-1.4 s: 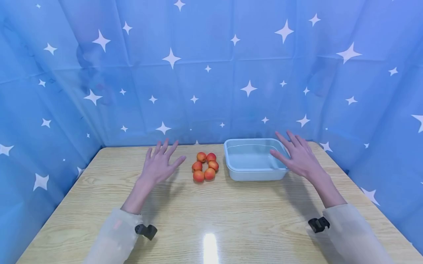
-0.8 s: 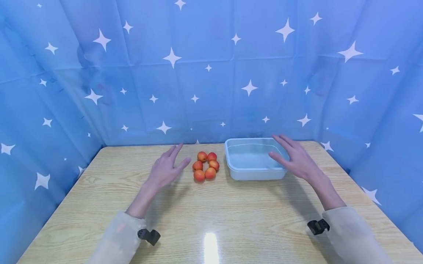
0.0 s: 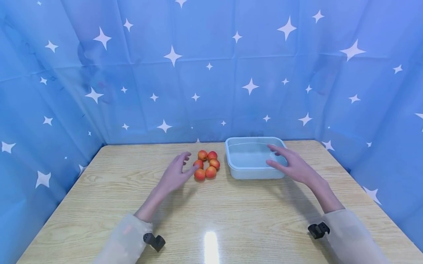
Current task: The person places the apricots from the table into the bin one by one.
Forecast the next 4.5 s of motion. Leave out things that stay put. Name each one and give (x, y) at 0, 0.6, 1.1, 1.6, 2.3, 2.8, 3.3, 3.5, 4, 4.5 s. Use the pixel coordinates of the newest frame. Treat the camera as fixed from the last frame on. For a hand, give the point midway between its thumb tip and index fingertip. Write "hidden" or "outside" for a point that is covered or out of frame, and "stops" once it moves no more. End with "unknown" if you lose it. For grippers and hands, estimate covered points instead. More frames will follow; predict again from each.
orange-red apricot: (200, 175) (200, 175) (199, 174) (200, 174) (199, 166) (203, 156) (211, 150) (216, 148) (227, 151) (236, 154)
left hand: (200, 160) (205, 169) (208, 171) (209, 174) (206, 165) (210, 154) (218, 148) (222, 147) (234, 149) (243, 152)
right hand: (273, 154) (273, 163) (275, 168) stops

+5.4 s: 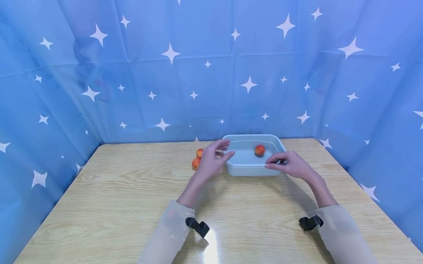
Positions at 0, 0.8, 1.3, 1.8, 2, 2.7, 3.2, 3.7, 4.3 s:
orange-red apricot: (196, 164) (196, 164) (196, 164) (196, 164) (196, 164) (197, 163) (196, 160) (200, 155) (210, 149)
left hand: (238, 148) (222, 144) (212, 147) (207, 153) (206, 156) (205, 161) (204, 159) (208, 154) (218, 148)

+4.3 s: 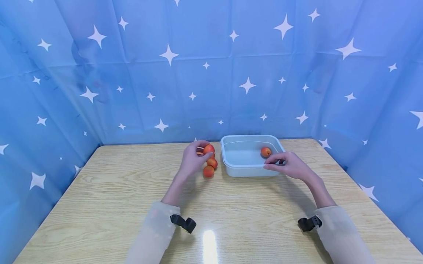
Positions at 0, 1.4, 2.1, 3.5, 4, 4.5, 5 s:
orange-red apricot: (209, 150) (240, 153) (267, 159) stops
left hand: (216, 149) (248, 153) (249, 152) (227, 156) (220, 160) (216, 166) (216, 169)

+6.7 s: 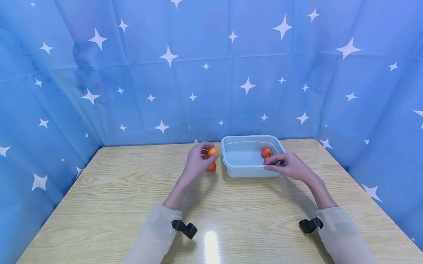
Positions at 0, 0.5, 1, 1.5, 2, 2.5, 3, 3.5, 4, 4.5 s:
orange-red apricot: (213, 153) (223, 148) (232, 148) (239, 151) stops
left hand: (221, 152) (229, 147) (240, 147) (247, 149) (247, 150) (237, 150) (226, 153) (221, 157) (219, 162) (219, 163)

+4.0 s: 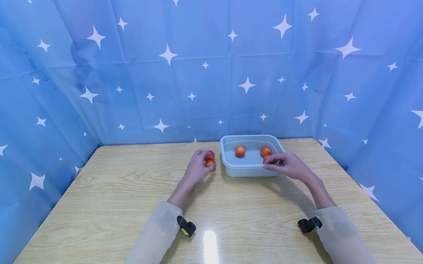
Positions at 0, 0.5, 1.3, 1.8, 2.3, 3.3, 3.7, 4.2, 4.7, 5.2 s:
orange-red apricot: (210, 164) (210, 164) (211, 162) (213, 154) (220, 149) (254, 158) stops
left hand: (219, 161) (218, 163) (219, 161) (221, 153) (229, 148) (251, 151) (250, 150) (244, 147) (233, 145) (221, 144)

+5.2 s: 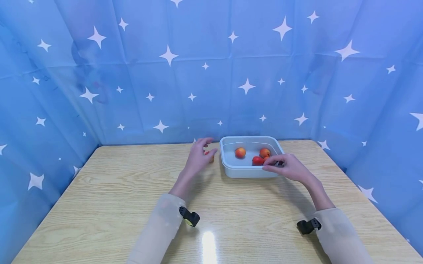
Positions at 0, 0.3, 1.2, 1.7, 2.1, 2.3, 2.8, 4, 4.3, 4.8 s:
orange-red apricot: (199, 155) (199, 155) (199, 155) (198, 156) (197, 155) (197, 153) (203, 148) (229, 147) (238, 149) (249, 164)
left hand: (221, 145) (215, 145) (206, 154) (205, 155) (203, 154) (203, 152) (210, 147) (237, 146) (245, 148) (252, 150)

